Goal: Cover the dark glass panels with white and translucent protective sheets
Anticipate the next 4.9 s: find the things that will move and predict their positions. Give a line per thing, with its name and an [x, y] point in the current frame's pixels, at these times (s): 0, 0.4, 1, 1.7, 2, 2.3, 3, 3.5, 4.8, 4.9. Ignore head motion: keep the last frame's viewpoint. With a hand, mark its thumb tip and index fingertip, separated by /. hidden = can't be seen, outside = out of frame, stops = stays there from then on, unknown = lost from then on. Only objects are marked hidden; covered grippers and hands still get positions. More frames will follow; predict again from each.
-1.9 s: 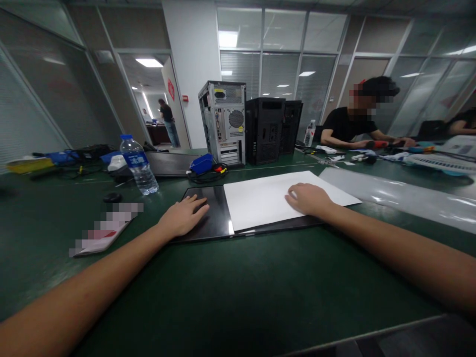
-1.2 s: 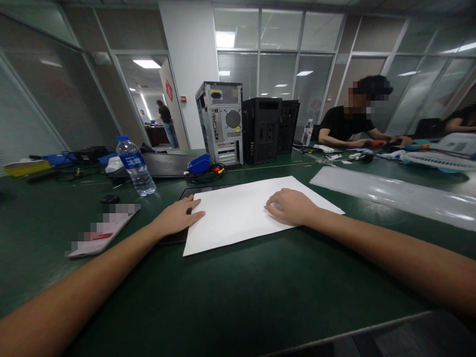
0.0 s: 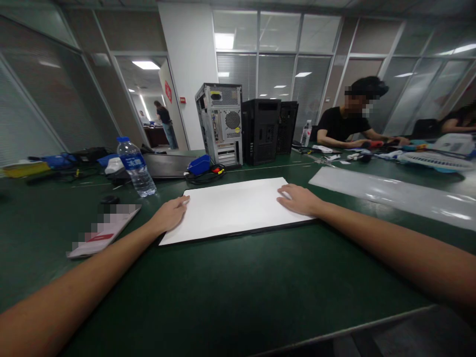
glossy clear film: [393, 194] [393, 194] [393, 194] [393, 194] [392, 195] [391, 195] [379, 193] [308, 196] [275, 206] [275, 206]
left hand: [185, 206]/[189, 198] [189, 209]/[191, 200] [194, 210]/[195, 200] stops
right hand: [278, 199]/[278, 191] [280, 197]/[278, 190] [280, 198]/[281, 193] [318, 184]/[321, 176] [317, 184]/[319, 181] [310, 184]/[316, 182] [306, 175]/[306, 168] [266, 206]/[263, 194] [292, 188]/[297, 186] [294, 188]/[300, 186]

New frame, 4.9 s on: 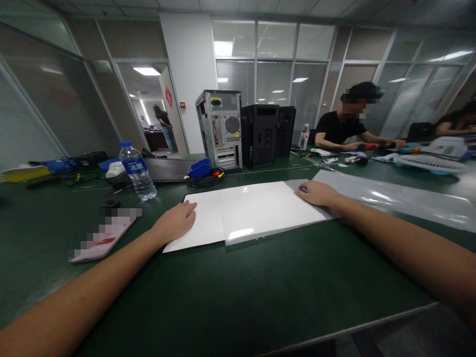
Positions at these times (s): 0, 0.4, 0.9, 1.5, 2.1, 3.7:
glossy clear film: [274, 208] [260, 211] [249, 211] [242, 212] stops
left hand: [196, 212]/[196, 204] [205, 214]/[197, 205] [206, 215]/[197, 204] [196, 213]/[193, 204] [188, 214]/[192, 205] [194, 212]/[193, 206]
right hand: [294, 191]/[299, 189] [285, 193]/[288, 187] [278, 200]/[282, 197] [275, 200]/[274, 195] [280, 199]/[276, 194] unknown

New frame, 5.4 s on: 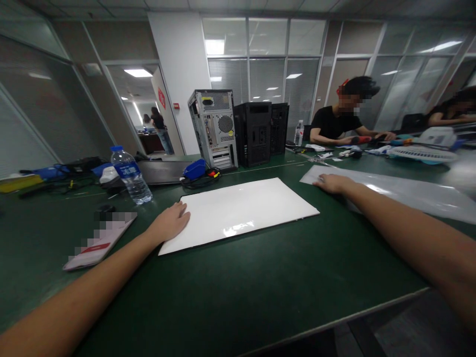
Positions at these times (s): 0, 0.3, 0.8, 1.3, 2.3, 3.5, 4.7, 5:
glossy clear film: [387, 191] [382, 192] [300, 194] [283, 201] [240, 209] [235, 210] stops
frosted translucent sheet: hidden hidden [386, 190] [386, 190] [386, 190] [386, 190] [384, 191] [361, 192]
left hand: [189, 214]/[188, 209] [189, 213]/[187, 207] [189, 214]/[187, 207] [189, 214]/[188, 206] [192, 214]/[187, 206] [177, 219]/[187, 205] [189, 213]/[187, 211] [189, 214]/[187, 208]
right hand: [312, 182]/[319, 177] [312, 179]/[317, 172] [262, 207]/[261, 189] [288, 189]/[298, 187] [268, 198]/[270, 190] [274, 196]/[276, 193] [308, 180]/[311, 181] [296, 178]/[299, 178]

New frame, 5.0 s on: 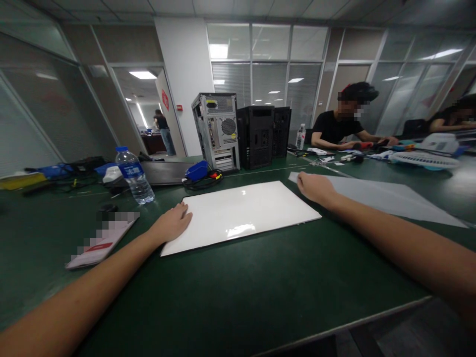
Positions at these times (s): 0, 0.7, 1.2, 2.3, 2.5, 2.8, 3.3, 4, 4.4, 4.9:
frosted translucent sheet: [364, 196] [295, 201] [261, 216] [245, 215] [239, 215] [236, 214] stops
left hand: [191, 215]/[189, 209] [192, 215]/[189, 209] [194, 211]/[191, 209] [197, 216]/[189, 208] [189, 215]/[189, 209] [182, 217]/[188, 208] [181, 217]/[188, 207] [182, 218]/[191, 209] [184, 216]/[191, 210] [200, 218]/[204, 207]
right hand: [298, 181]/[301, 182] [279, 193]/[284, 182] [273, 191]/[275, 178] [269, 200]/[271, 199] [271, 198]/[272, 196] [272, 202]/[272, 196] [270, 204]/[272, 196] [268, 209]/[270, 196] [267, 233]/[252, 212] unknown

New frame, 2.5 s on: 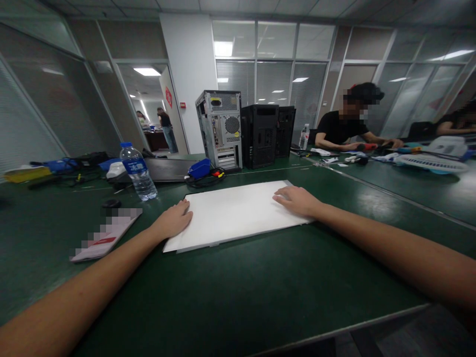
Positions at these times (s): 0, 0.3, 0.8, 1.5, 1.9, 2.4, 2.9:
left hand: [191, 212]/[191, 206] [185, 214]/[191, 205] [183, 214]/[191, 204] [185, 215]/[193, 206] [187, 213]/[194, 208] [203, 215]/[207, 205] [218, 244]/[226, 220]
right hand: [274, 197]/[275, 196] [275, 202]/[275, 196] [273, 203]/[274, 196] [271, 208]/[272, 195] [270, 232]/[255, 211] unknown

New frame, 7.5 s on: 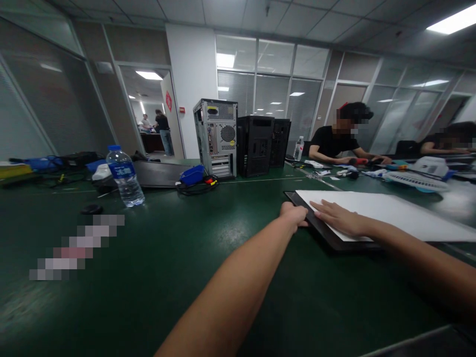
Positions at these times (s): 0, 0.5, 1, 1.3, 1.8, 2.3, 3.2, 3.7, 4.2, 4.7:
dark glass panel: [338, 241] [302, 221] [218, 229] [215, 226] [214, 232] stops
glossy clear film: hidden hidden hidden hidden [384, 212] [384, 212] [384, 212] [378, 212] [298, 207] [265, 213]
frosted translucent sheet: [387, 214] [389, 213] [391, 212] [384, 211] [274, 224] [236, 219] [224, 224] stops
left hand: [311, 202]/[307, 204] [238, 208]/[235, 209] [169, 215]/[167, 210] [166, 222]/[166, 205] [171, 219]/[175, 205] [174, 221]/[177, 207] [168, 227]/[175, 208] [175, 227]/[178, 209] stops

